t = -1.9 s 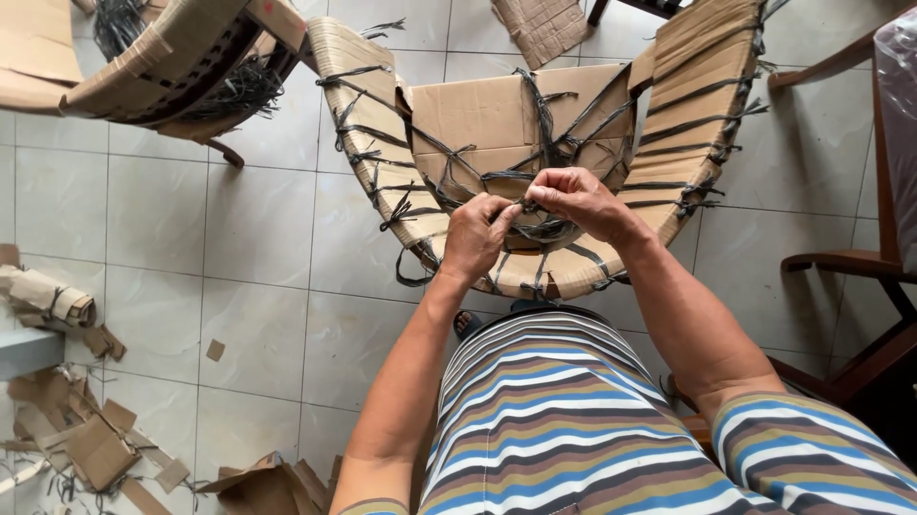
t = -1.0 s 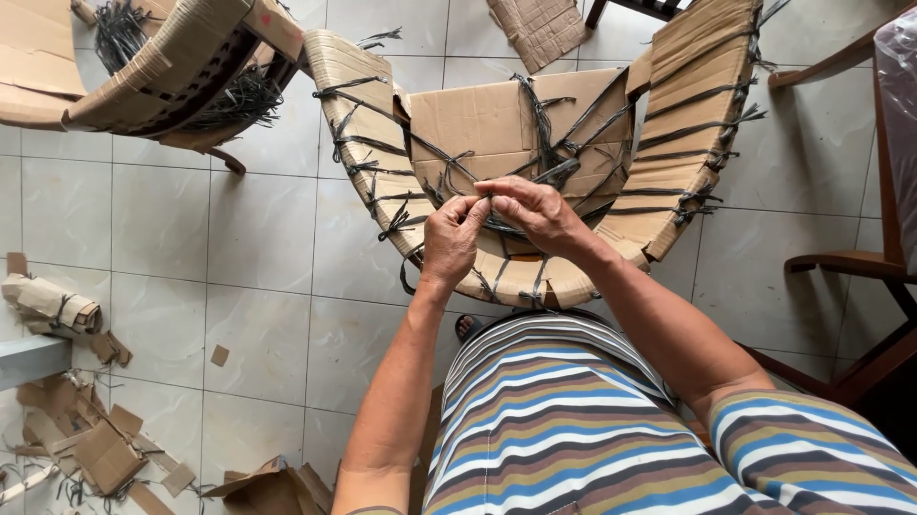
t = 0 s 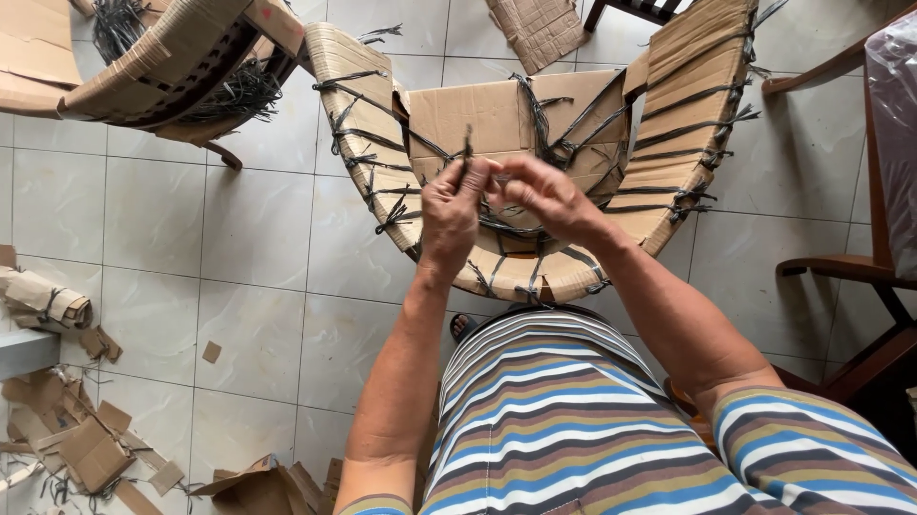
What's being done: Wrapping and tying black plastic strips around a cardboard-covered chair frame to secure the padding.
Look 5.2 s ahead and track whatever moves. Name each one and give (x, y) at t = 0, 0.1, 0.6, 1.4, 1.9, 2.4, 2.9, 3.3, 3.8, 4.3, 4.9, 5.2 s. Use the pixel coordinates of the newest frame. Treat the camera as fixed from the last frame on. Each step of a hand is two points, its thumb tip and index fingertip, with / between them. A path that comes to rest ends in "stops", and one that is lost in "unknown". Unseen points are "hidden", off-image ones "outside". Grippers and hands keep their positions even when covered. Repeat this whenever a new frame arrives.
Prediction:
black plastic strip: (470, 164) (477, 192) (408, 211) (357, 223) (416, 251) (370, 225) (443, 240) (517, 255) (551, 247) (536, 235) (515, 219) (519, 214)
left hand: (486, 158)/(503, 168) (446, 149)/(467, 160) (334, 159)/(358, 158) (278, 172)/(291, 155) (326, 180)/(363, 144) (149, 203)/(183, 165) (263, 220)/(291, 208) (490, 266)/(496, 216) (508, 250)/(508, 256) (518, 232)/(519, 237) (515, 234)/(519, 228) (521, 231)/(522, 236)
right hand: (503, 189)/(487, 172) (511, 204)/(513, 224) (544, 180)/(536, 201) (581, 183)/(584, 175) (458, 232)/(449, 165) (490, 208)/(491, 228) (579, 205)/(568, 233) (551, 231)/(547, 261) (604, 231)/(599, 254) (561, 225)/(544, 245) (518, 243)/(512, 201) (517, 239)/(504, 206)

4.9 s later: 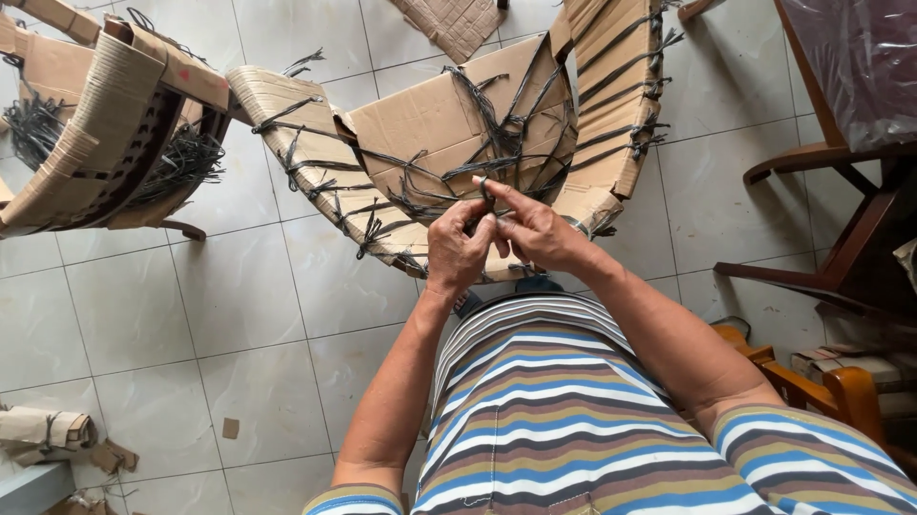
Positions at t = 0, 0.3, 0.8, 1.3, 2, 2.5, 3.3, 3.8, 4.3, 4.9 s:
black plastic strip: (489, 199) (491, 194) (522, 181) (531, 182) (520, 205) (426, 236) (502, 220) (503, 215) (477, 219) (500, 226)
left hand: (493, 213)/(496, 206) (498, 209)/(501, 214) (409, 229)/(408, 235) (392, 237)/(388, 217) (378, 227)/(386, 191) (368, 239)/(360, 208) (497, 236)/(473, 202) (484, 219)/(480, 216) (493, 225)/(487, 222) (504, 227)/(502, 233)
right hand: (499, 222)/(480, 183) (497, 218)/(474, 190) (649, 125)/(648, 109) (673, 134)/(670, 120) (607, 156)/(619, 134) (466, 231)/(466, 235) (514, 210)/(516, 225) (535, 198)/(521, 205) (490, 232)/(463, 200) (502, 222)/(495, 217)

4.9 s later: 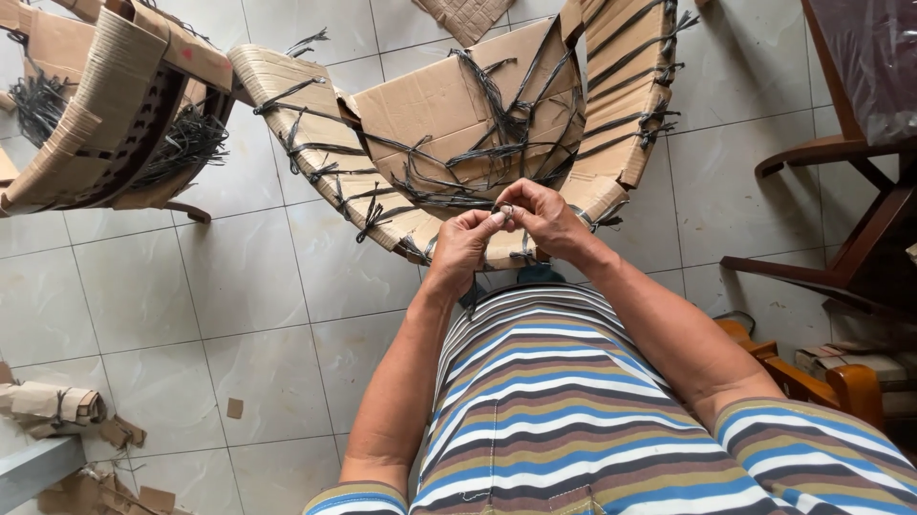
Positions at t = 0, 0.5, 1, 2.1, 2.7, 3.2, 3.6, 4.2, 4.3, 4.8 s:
black plastic strip: (503, 212) (494, 207) (505, 190) (507, 187) (506, 199) (515, 202) (537, 205) (509, 212) (499, 218) (499, 207)
left hand: (506, 212)/(504, 219) (496, 216)/(492, 209) (505, 200)/(498, 178) (500, 204)/(492, 183) (505, 212)/(497, 186) (504, 217)/(496, 190) (498, 214)/(489, 192) (490, 221)/(483, 194) (492, 219)/(485, 193) (443, 231)/(440, 231)
right hand: (505, 207)/(498, 202) (502, 210)/(502, 208) (510, 194)/(510, 195) (548, 179)/(541, 186) (516, 196)/(522, 202) (538, 189)/(531, 195) (607, 168)/(590, 140) (527, 199)/(538, 143) (503, 232)/(499, 181) (565, 183)/(567, 199)

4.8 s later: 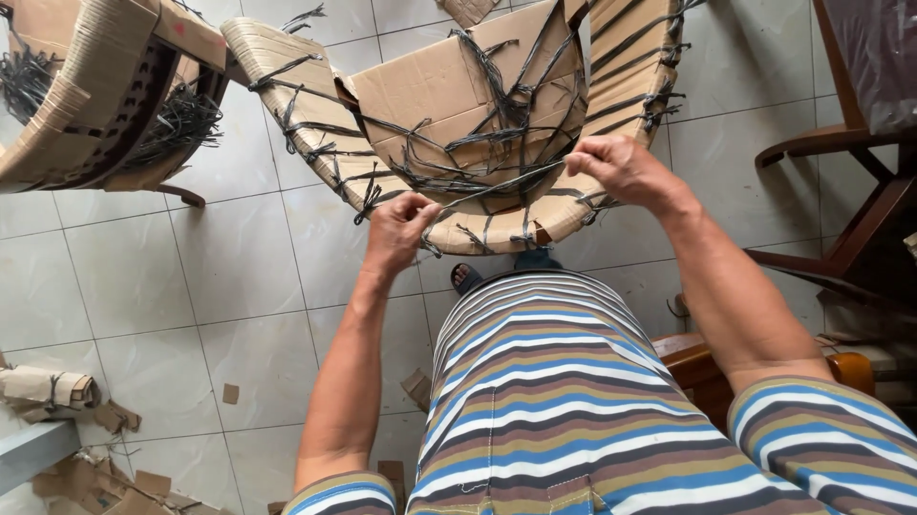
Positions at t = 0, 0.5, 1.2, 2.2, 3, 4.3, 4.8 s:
black plastic strip: (502, 185) (511, 165) (565, 155) (533, 199) (537, 228) (552, 166) (549, 159)
left hand: (443, 209)/(441, 209) (354, 206)/(355, 218) (338, 211)/(336, 228) (284, 191)/(281, 219) (537, 215)/(524, 222) (549, 169)/(547, 178) (546, 158)/(555, 163)
right hand: (569, 160)/(571, 176) (670, 116)/(667, 137) (813, 83)/(786, 110) (805, 165)/(777, 199) (552, 234)/(537, 246) (610, 197)/(606, 194) (584, 213)/(582, 211)

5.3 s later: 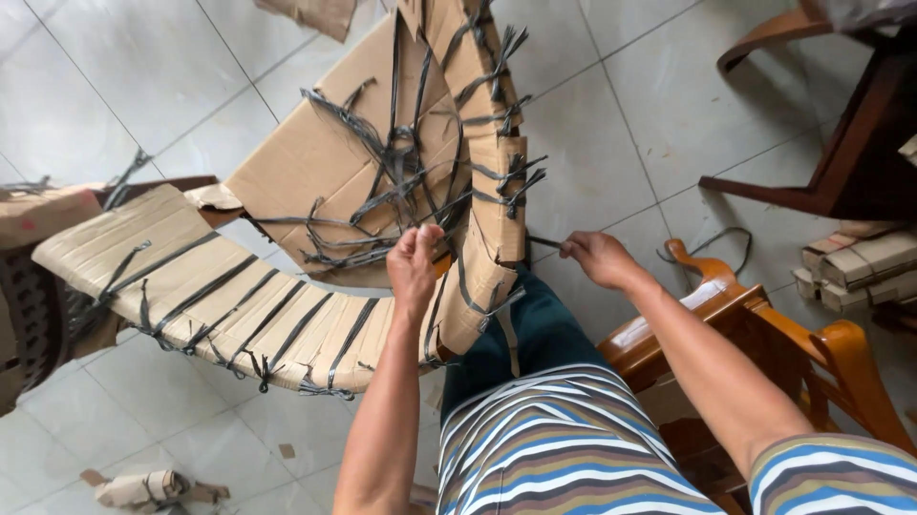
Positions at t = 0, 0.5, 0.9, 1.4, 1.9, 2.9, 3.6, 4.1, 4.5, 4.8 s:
black plastic strip: (542, 240) (548, 246) (542, 251) (508, 255) (507, 247) (500, 257) (510, 244) (539, 255) (515, 257) (525, 252)
left hand: (425, 223)/(440, 227) (463, 227)/(472, 230) (469, 235)/(475, 235) (512, 247)/(514, 264) (496, 234)/(495, 252) (502, 266)/(498, 252) (468, 260)/(473, 261) (524, 243)/(528, 233) (481, 232)/(481, 216) (499, 246)/(491, 232)
right hand: (563, 243)/(561, 252) (588, 242)/(581, 250) (571, 257)/(570, 266) (508, 257)/(511, 246) (519, 255)/(522, 248) (506, 257)/(509, 263) (555, 240)/(562, 249) (565, 255)/(570, 264) (546, 255)/(555, 268) (559, 251)/(565, 265)

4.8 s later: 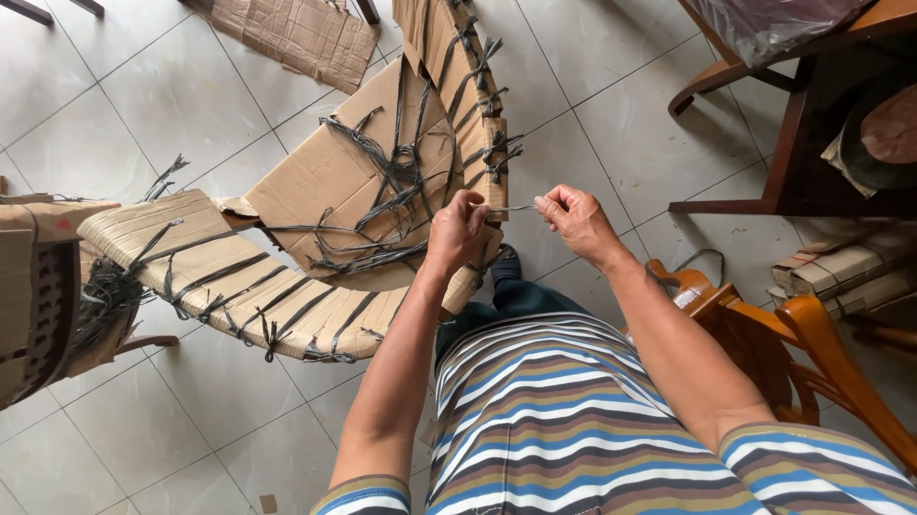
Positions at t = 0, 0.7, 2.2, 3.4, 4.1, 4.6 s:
left hand: (487, 210)/(480, 201) (479, 217)/(471, 224) (504, 197)/(503, 197) (492, 210)/(483, 189) (495, 215)/(493, 206) (493, 218)/(490, 213)
right hand: (536, 197)/(542, 214) (547, 204)/(550, 217) (515, 204)/(506, 202) (502, 205)/(496, 199) stops

